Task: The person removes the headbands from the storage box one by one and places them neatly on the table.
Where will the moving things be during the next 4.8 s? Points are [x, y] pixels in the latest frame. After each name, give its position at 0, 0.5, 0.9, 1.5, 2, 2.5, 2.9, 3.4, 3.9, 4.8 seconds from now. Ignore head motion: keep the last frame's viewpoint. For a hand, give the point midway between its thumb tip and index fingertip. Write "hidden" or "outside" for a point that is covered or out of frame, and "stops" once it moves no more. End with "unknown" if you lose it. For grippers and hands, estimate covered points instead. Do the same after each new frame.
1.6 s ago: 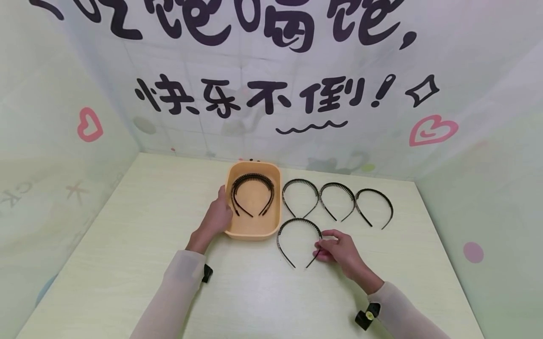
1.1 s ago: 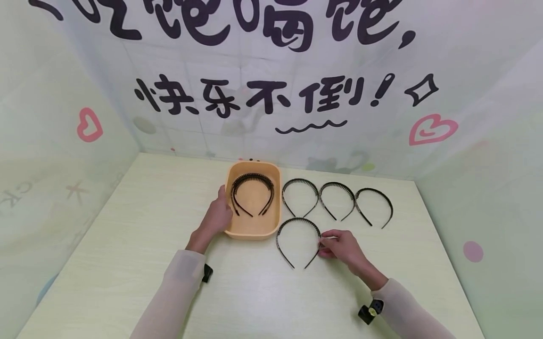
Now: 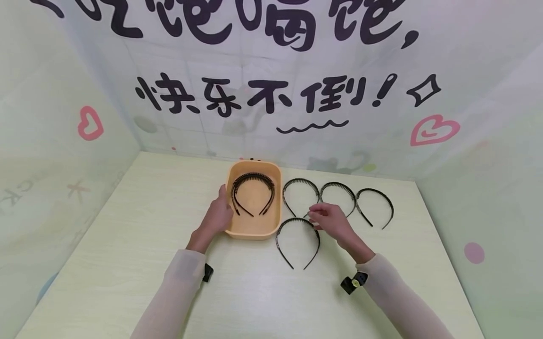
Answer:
right hand: [302, 212] [276, 197] [257, 192] [253, 192] [253, 189] [257, 182] [259, 184] [256, 184] [261, 184] [274, 185]

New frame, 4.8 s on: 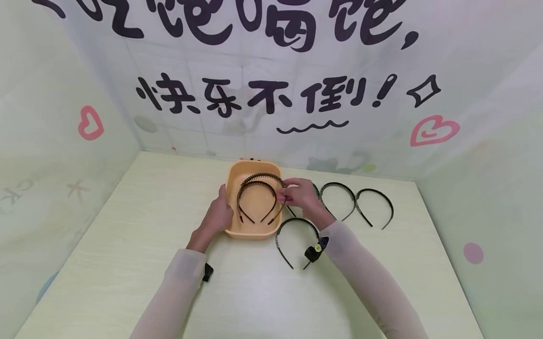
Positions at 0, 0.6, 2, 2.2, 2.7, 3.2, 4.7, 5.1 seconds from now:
large black toothed headband: [262, 195] [284, 203] [327, 231] [331, 234] [338, 239] [342, 243] stops
right hand: [274, 186] [297, 193] [338, 221] [343, 222] [349, 228] [353, 230] [359, 234] [356, 222]

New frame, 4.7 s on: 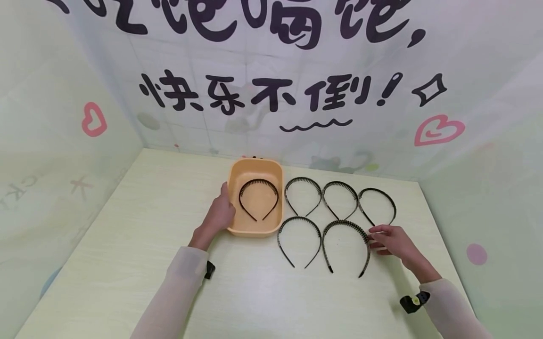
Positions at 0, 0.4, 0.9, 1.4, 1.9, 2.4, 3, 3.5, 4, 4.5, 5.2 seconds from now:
right hand: [362, 234] [359, 221] [322, 203] [274, 195] [254, 192] [254, 189] [251, 187] [256, 187] [256, 186] [255, 188] [264, 186]

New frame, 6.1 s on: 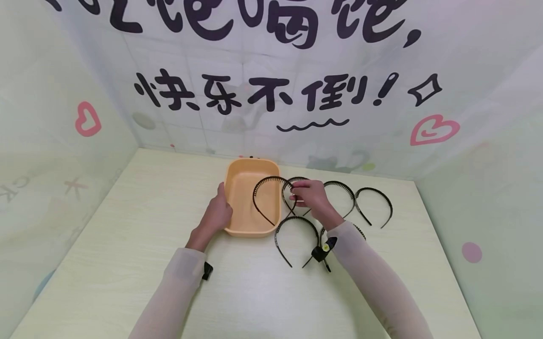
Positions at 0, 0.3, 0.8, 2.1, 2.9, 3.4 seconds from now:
small black toothed headband: [274, 198] [284, 199] [303, 206] [350, 223] [377, 239] [390, 249]
right hand: [284, 187] [293, 188] [312, 193] [358, 215] [385, 233] [397, 243]

